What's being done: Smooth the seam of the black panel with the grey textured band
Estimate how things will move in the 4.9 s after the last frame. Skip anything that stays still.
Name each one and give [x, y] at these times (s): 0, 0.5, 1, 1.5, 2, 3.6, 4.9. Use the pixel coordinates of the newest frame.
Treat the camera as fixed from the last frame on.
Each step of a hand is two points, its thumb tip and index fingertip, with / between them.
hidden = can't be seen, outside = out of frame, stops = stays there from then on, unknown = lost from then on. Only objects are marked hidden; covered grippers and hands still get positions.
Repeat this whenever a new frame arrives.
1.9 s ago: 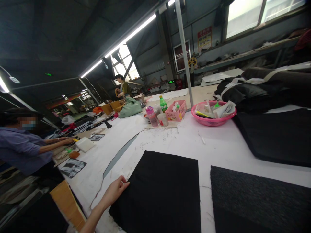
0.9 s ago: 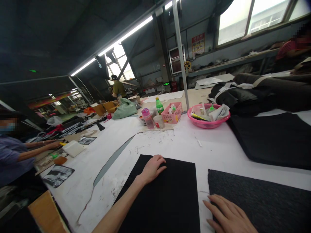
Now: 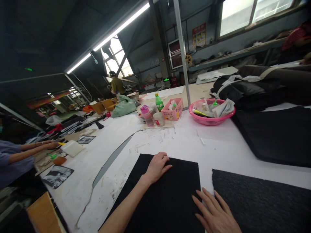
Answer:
black panel with grey textured band: [264, 212] [264, 212] [264, 212] [264, 212] [264, 212] outside outside
left hand: [172, 166]/[170, 162] [173, 168]/[172, 165] [172, 172]/[172, 167] [171, 189]/[171, 179] [167, 232]/[167, 217] outside/[240, 231] outside/[233, 229]
right hand: [203, 210]/[193, 198] [201, 210]/[193, 197] [199, 211]/[191, 197] [198, 211]/[192, 197] [197, 211]/[192, 197] outside outside

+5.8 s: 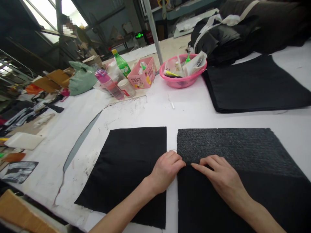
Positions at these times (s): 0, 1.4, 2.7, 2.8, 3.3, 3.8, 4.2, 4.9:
black panel with grey textured band: [238, 184] [236, 181] [243, 186] [243, 186] [245, 188] stops
left hand: [184, 165]/[184, 168] [181, 168]/[184, 165] [183, 174]/[192, 164] [185, 174]/[192, 164] [191, 175]/[199, 165] [195, 176]/[205, 167] [200, 177]/[213, 169] [210, 179]/[223, 170]
right hand: [204, 169]/[193, 165] [203, 167]/[191, 164] [215, 170]/[202, 167] [215, 170]/[202, 167] [221, 171]/[209, 168] [229, 173]/[215, 169] [234, 174]/[220, 170] [243, 175]/[229, 171]

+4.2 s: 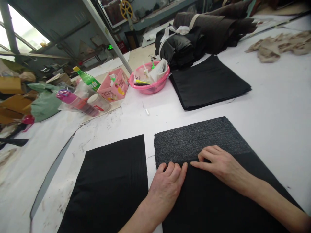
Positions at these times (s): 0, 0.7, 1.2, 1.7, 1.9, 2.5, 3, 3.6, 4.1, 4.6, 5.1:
left hand: [177, 176]/[186, 164] [185, 175]/[194, 163] [188, 174]/[199, 163] [193, 173]/[204, 161] [194, 173]/[205, 162] [202, 172]/[211, 161] [204, 172]/[216, 161] [213, 170]/[224, 159] [216, 170]/[229, 159] [223, 168]/[233, 158] [227, 169]/[238, 158]
right hand: [201, 164]/[191, 164] [207, 163]/[197, 162] [218, 161]/[206, 161] [225, 159]/[213, 160] [228, 160]/[215, 160] [227, 161]/[215, 160] [238, 158]/[225, 159] [244, 157]/[231, 158] [249, 159]/[235, 158] [254, 157]/[241, 157] [260, 156]/[243, 156]

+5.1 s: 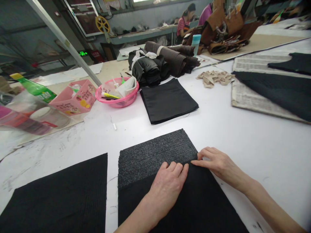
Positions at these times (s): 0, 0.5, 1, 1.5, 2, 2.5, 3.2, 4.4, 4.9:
black panel with grey textured band: [168, 185] [168, 185] [168, 185] [168, 185] [167, 184] [167, 184] [167, 183] [166, 184] [172, 191]
left hand: [181, 177]/[189, 165] [184, 176]/[191, 164] [185, 175]/[193, 164] [189, 174]/[197, 162] [188, 175]/[197, 162] [191, 174]/[199, 162] [193, 173]/[201, 161] [189, 176]/[195, 163] [140, 202]/[151, 188]
right hand: [201, 161]/[192, 162] [206, 160]/[198, 162] [206, 161]/[198, 163] [207, 160]/[198, 162] [209, 160]/[202, 158] [208, 160]/[202, 160] [209, 161]/[203, 161] [216, 168]/[202, 160] [211, 167]/[202, 160]

